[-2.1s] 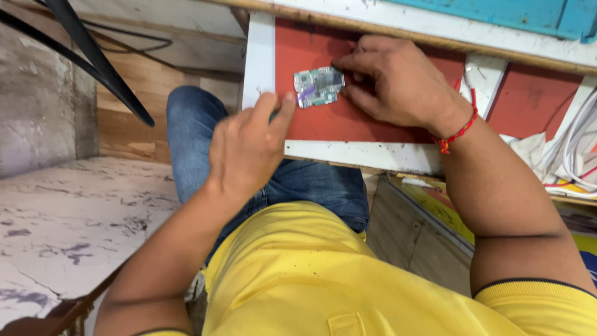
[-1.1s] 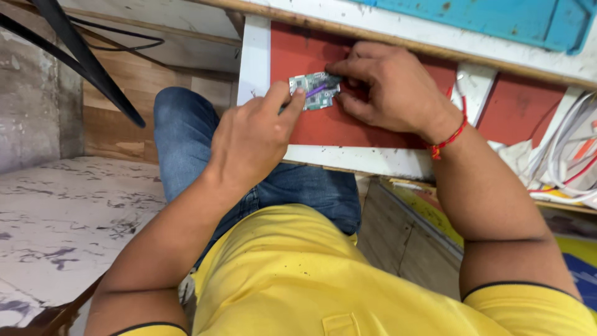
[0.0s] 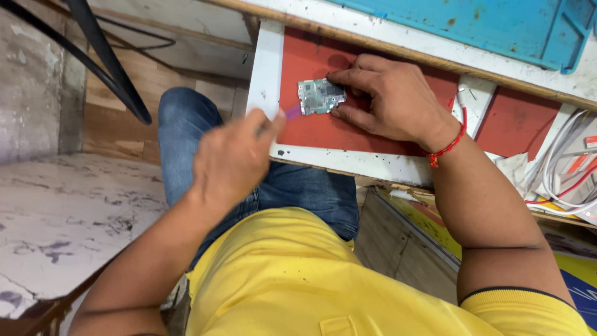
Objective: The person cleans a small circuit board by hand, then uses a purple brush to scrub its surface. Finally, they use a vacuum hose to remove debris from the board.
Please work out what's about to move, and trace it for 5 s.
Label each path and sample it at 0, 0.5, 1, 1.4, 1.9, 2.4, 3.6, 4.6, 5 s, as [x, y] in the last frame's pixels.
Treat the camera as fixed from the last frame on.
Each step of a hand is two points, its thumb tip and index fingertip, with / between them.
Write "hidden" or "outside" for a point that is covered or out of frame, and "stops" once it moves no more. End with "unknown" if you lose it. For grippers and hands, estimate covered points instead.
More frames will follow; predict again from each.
purple toothbrush: [287, 114] [282, 99] [281, 95] [296, 123] [297, 122] [295, 101] [282, 102] [283, 109] [283, 101]
left hand: [258, 132]/[281, 111] [266, 119]/[276, 108] [259, 125]/[277, 101] [275, 131]/[289, 112] [273, 133]/[289, 113] [274, 119]/[287, 101] [263, 126]/[277, 107] [264, 132]/[280, 112] [266, 123]/[280, 103]

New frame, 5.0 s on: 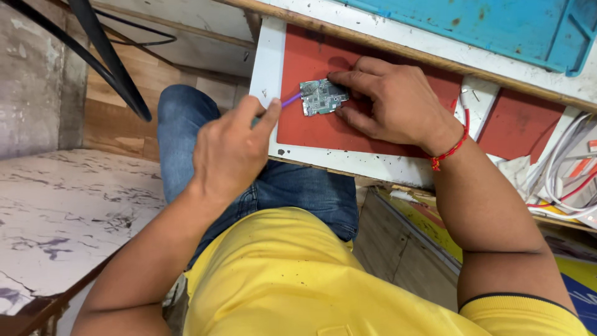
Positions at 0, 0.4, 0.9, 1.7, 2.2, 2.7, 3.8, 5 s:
purple toothbrush: [285, 104] [284, 109] [285, 104] [299, 127] [267, 108] [329, 127] [328, 119] [346, 84]
small green circuit board: [324, 96] [322, 98] [325, 95] [322, 99] [310, 98] [310, 98] [325, 100] [321, 99]
left hand: [267, 126]/[282, 106] [262, 133]/[276, 112] [266, 129]/[281, 106] [275, 134]/[293, 109] [259, 110]/[280, 105] [302, 111]/[290, 67] [316, 121]/[296, 92] [314, 122]/[293, 93]
right hand: [343, 114]/[333, 80] [343, 114]/[332, 81] [346, 113]/[335, 79] [346, 113]/[335, 80] [317, 147]/[314, 114] [340, 151]/[314, 135] [354, 148]/[335, 102] [364, 142]/[344, 102]

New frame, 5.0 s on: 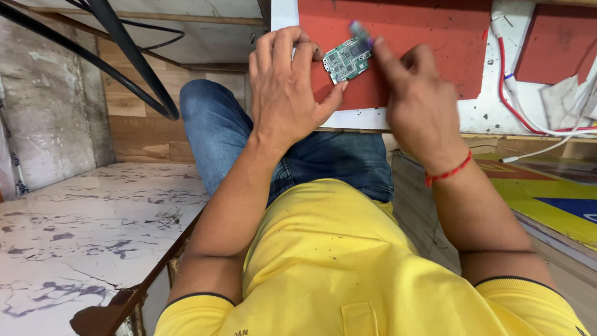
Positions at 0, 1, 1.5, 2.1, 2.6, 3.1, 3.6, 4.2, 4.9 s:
purple toothbrush: [368, 42] [356, 60] [353, 58] [364, 40] [358, 50] [347, 71] [342, 74] [367, 38] [357, 42]
left hand: [340, 88]/[317, 61] [338, 87]/[319, 49] [338, 87]/[315, 57] [338, 88]/[317, 58] [339, 88]/[315, 58] [337, 86]/[314, 55] [338, 87]/[316, 57] [338, 88]/[314, 61] [335, 86]/[314, 61]
right hand: [394, 99]/[368, 61] [388, 94]/[366, 56] [386, 94]/[367, 58] [384, 89]/[363, 53] [385, 91]/[363, 56] [386, 99]/[364, 62] [385, 101]/[360, 65] [393, 92]/[369, 57] [396, 94]/[369, 58]

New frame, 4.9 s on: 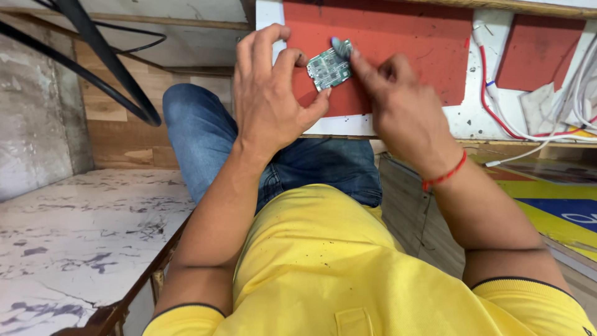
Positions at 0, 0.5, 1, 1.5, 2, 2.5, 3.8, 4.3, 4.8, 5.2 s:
purple toothbrush: [345, 51] [342, 62] [360, 57] [351, 61] [342, 69] [336, 71] [336, 75] [354, 53] [367, 51] [343, 74]
small green circuit board: [330, 67] [331, 77] [333, 78] [337, 81] [337, 80] [335, 76] [339, 70] stops
left hand: [324, 95]/[303, 70] [323, 100]/[303, 69] [325, 103]/[304, 77] [328, 104]/[307, 79] [335, 104]/[308, 66] [330, 101]/[306, 68] [326, 100]/[306, 67] [327, 97]/[311, 70] [334, 97]/[320, 66] [328, 95]/[313, 64]
right hand: [383, 103]/[357, 67] [373, 105]/[342, 61] [388, 104]/[365, 69] [380, 103]/[353, 66] [367, 100]/[347, 71] [367, 104]/[343, 70] [364, 105]/[339, 71] [384, 106]/[357, 71] [390, 103]/[365, 67] [371, 102]/[350, 71]

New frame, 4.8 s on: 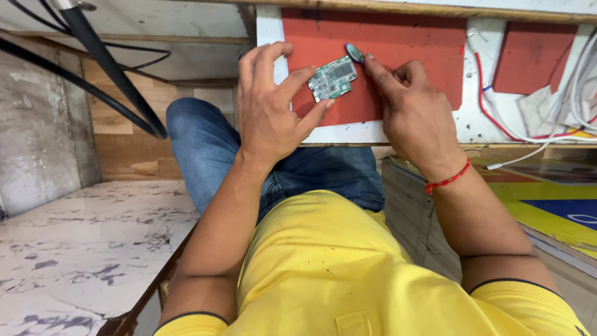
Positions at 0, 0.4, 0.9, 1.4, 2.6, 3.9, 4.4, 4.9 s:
purple toothbrush: [360, 58] [337, 80] [333, 81] [335, 67] [329, 98] [335, 88] [437, 72] [429, 46]
small green circuit board: [332, 77] [333, 74] [326, 75] [327, 72] [335, 85] [330, 87] [330, 96] [330, 96]
black hot air gun with hose: [69, 9] [69, 9] [69, 9] [69, 9] [69, 9] [69, 9] [69, 9] outside
left hand: [329, 104]/[313, 74] [323, 102]/[307, 72] [320, 102]/[305, 72] [319, 103]/[303, 73] [322, 117]/[304, 88] [322, 109]/[304, 86] [197, 19]/outside [223, 20]/outside
right hand: [385, 107]/[359, 73] [366, 108]/[344, 78] [363, 109]/[338, 78] [363, 101]/[338, 71] [369, 122]/[342, 89] [363, 116]/[337, 88] [432, 82]/[445, 54] [393, 93]/[456, 43]

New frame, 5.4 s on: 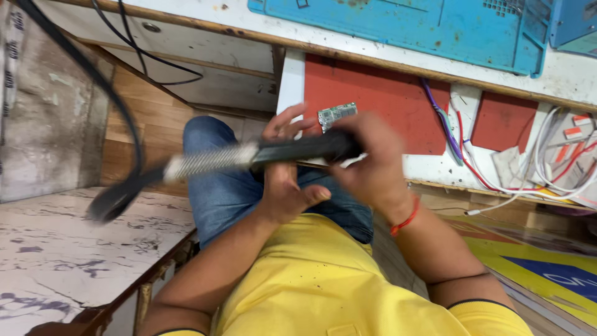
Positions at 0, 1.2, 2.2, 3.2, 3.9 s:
black hot air gun with hose: [275, 152] [242, 152] [242, 143] [256, 159] [248, 156]
left hand: [324, 185]/[303, 117] [300, 129]/[303, 111] [304, 127]/[301, 112] [317, 137]/[308, 114] [308, 132]/[302, 117]
right hand: [324, 151]/[334, 121] [358, 120]/[349, 95] stops

